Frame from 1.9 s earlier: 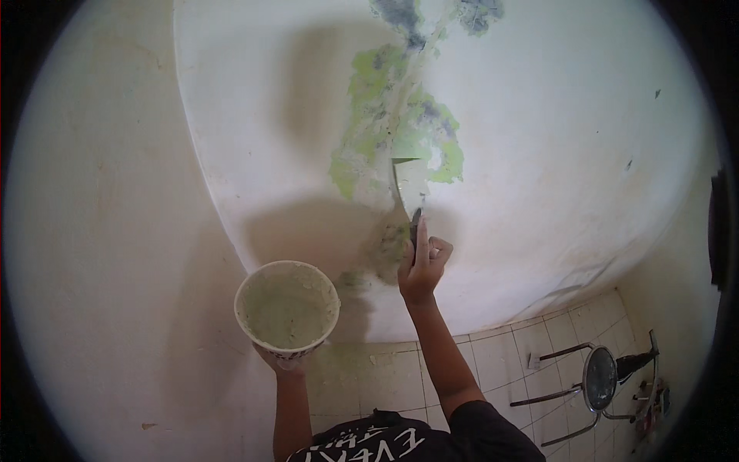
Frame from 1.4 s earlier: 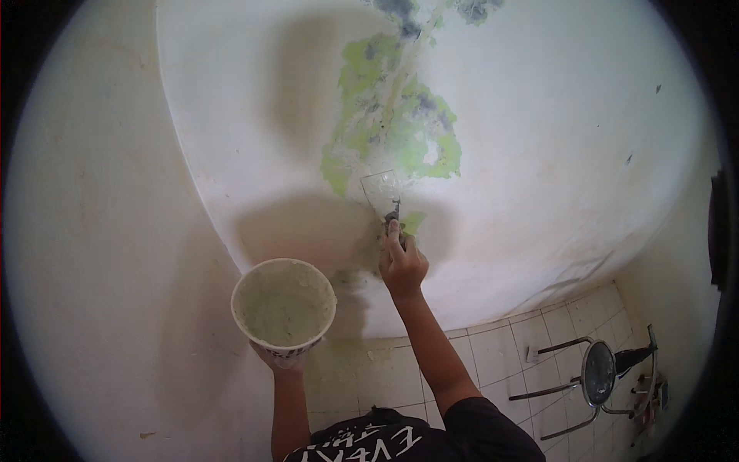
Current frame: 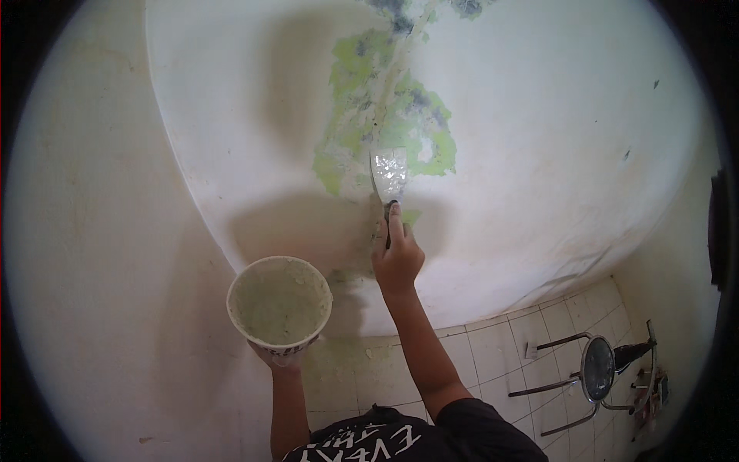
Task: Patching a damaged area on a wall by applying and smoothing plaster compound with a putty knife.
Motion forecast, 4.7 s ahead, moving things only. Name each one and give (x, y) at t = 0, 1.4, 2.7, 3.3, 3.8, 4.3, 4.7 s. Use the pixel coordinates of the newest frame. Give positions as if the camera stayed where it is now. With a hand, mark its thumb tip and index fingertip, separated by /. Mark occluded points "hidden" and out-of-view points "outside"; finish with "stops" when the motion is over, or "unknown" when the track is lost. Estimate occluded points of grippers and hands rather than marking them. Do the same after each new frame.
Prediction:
white tub of plaster: (279, 304) (284, 306) (275, 304) (300, 310) (331, 338) (319, 316) (325, 309)
putty knife with dark handle: (391, 196) (393, 263) (385, 174) (367, 272) (349, 340) (389, 309) (420, 222)
left hand: (244, 335)/(265, 306) (247, 332)/(264, 304) (240, 334)/(261, 303) (249, 326)/(264, 302) (255, 325)/(281, 302) (259, 321)/(282, 297) (262, 321)/(288, 295)
right hand: (381, 228)/(394, 209) (387, 283)/(396, 266) (375, 202)/(387, 183) (396, 277)/(394, 260) (366, 350)/(357, 334) (419, 327)/(421, 299) (431, 242)/(431, 256)

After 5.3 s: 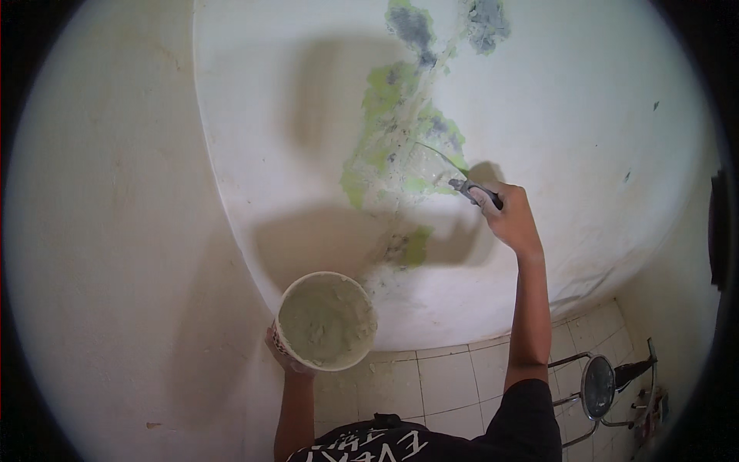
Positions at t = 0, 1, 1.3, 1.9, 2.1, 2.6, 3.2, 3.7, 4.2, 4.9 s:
white tub of plaster: (326, 321) (329, 321) (317, 323) (291, 322) (294, 320) (299, 325) (297, 321) (305, 321) (309, 321) (318, 318)
putty knife with dark handle: (455, 181) (441, 173) (438, 217) (401, 242) (406, 247) (391, 217) (411, 198) (398, 256) (430, 152) (407, 131)
left hand: (268, 329)/(289, 308) (270, 327)/(295, 303) (261, 332)/(283, 308) (253, 346)/(261, 316) (261, 350)/(260, 315) (255, 339)/(267, 315) (257, 338)/(265, 312) (263, 349)/(269, 313) (259, 333)/(278, 309) (278, 347)/(281, 312)
right hand: (472, 190)/(480, 197) (458, 179)/(472, 194) (454, 226)/(456, 245) (407, 254)/(402, 275) (414, 261)/(407, 283) (397, 234)/(390, 259) (418, 220)/(408, 247) (402, 265)/(396, 291) (448, 173)/(439, 204) (440, 156)/(421, 132)

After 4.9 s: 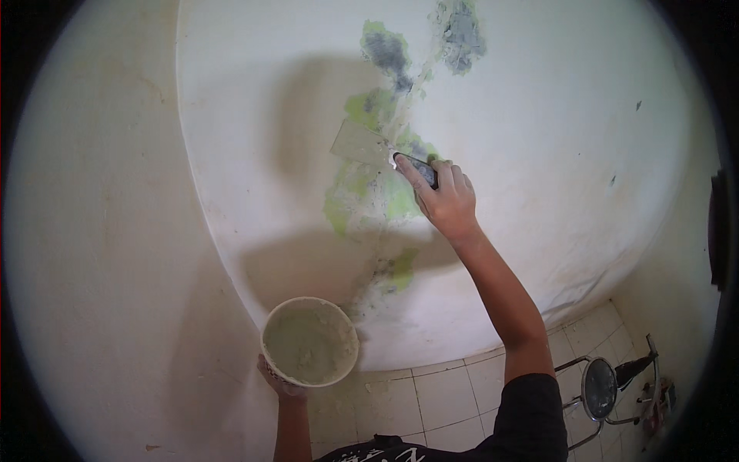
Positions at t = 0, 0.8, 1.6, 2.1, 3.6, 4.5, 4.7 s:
white tub of plaster: (309, 342) (297, 342) stops
putty knife with dark handle: (388, 156) (443, 185) (449, 209) (422, 166) (414, 153) (450, 142) (453, 149)
left hand: (271, 371)/(273, 336) (249, 358)/(263, 333) (250, 359)/(269, 332) (262, 368)/(266, 336) (249, 360)/(261, 336) (246, 357)/(266, 334) (254, 367)/(270, 338)
right hand: (422, 179)/(402, 157) (470, 217)/(456, 189) (470, 244)/(455, 213) (435, 209)/(426, 175) (410, 200)/(415, 165) (452, 196)/(454, 159) (465, 173)/(458, 152)

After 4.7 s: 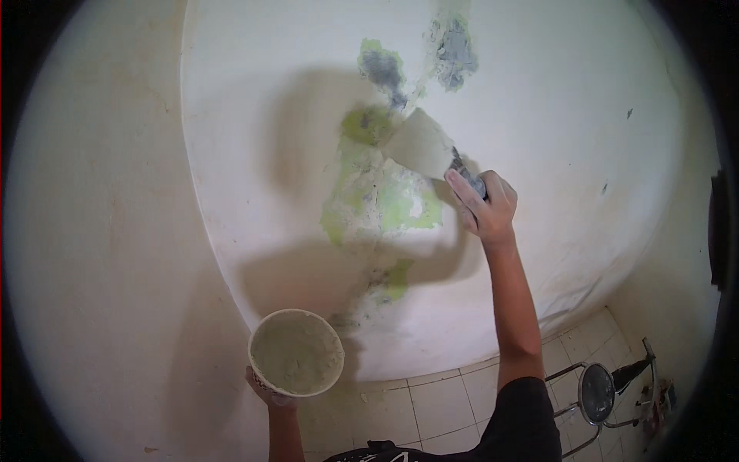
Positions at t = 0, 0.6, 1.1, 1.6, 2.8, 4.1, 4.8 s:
putty knife with dark handle: (442, 162) (464, 162) (434, 148) (453, 181) (386, 214) (381, 283) (413, 255)
right hand: (455, 185)/(447, 165) (484, 191)/(468, 166) (461, 192)/(440, 159) (472, 223)/(459, 187) (390, 253)/(386, 220) (379, 313)/(381, 289) (437, 257)/(413, 256)

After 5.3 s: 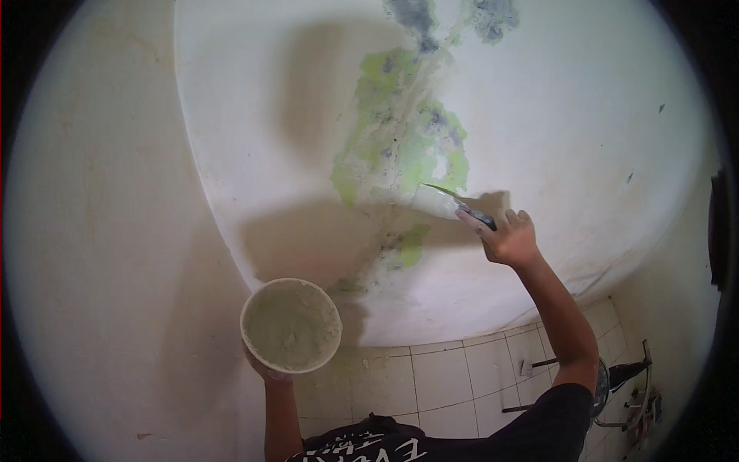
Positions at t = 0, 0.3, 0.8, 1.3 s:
white tub of plaster: (291, 326) (283, 321) (287, 324) (306, 311)
putty knife with dark handle: (455, 208) (433, 215) (450, 211) (397, 211)
left hand: (249, 350)/(256, 317) (251, 351)/(257, 314) (253, 355)/(254, 317) (276, 343)/(275, 309)
right hand: (485, 225)/(457, 212) (474, 232)/(442, 220) (485, 229)/(454, 214) (439, 228)/(406, 215)

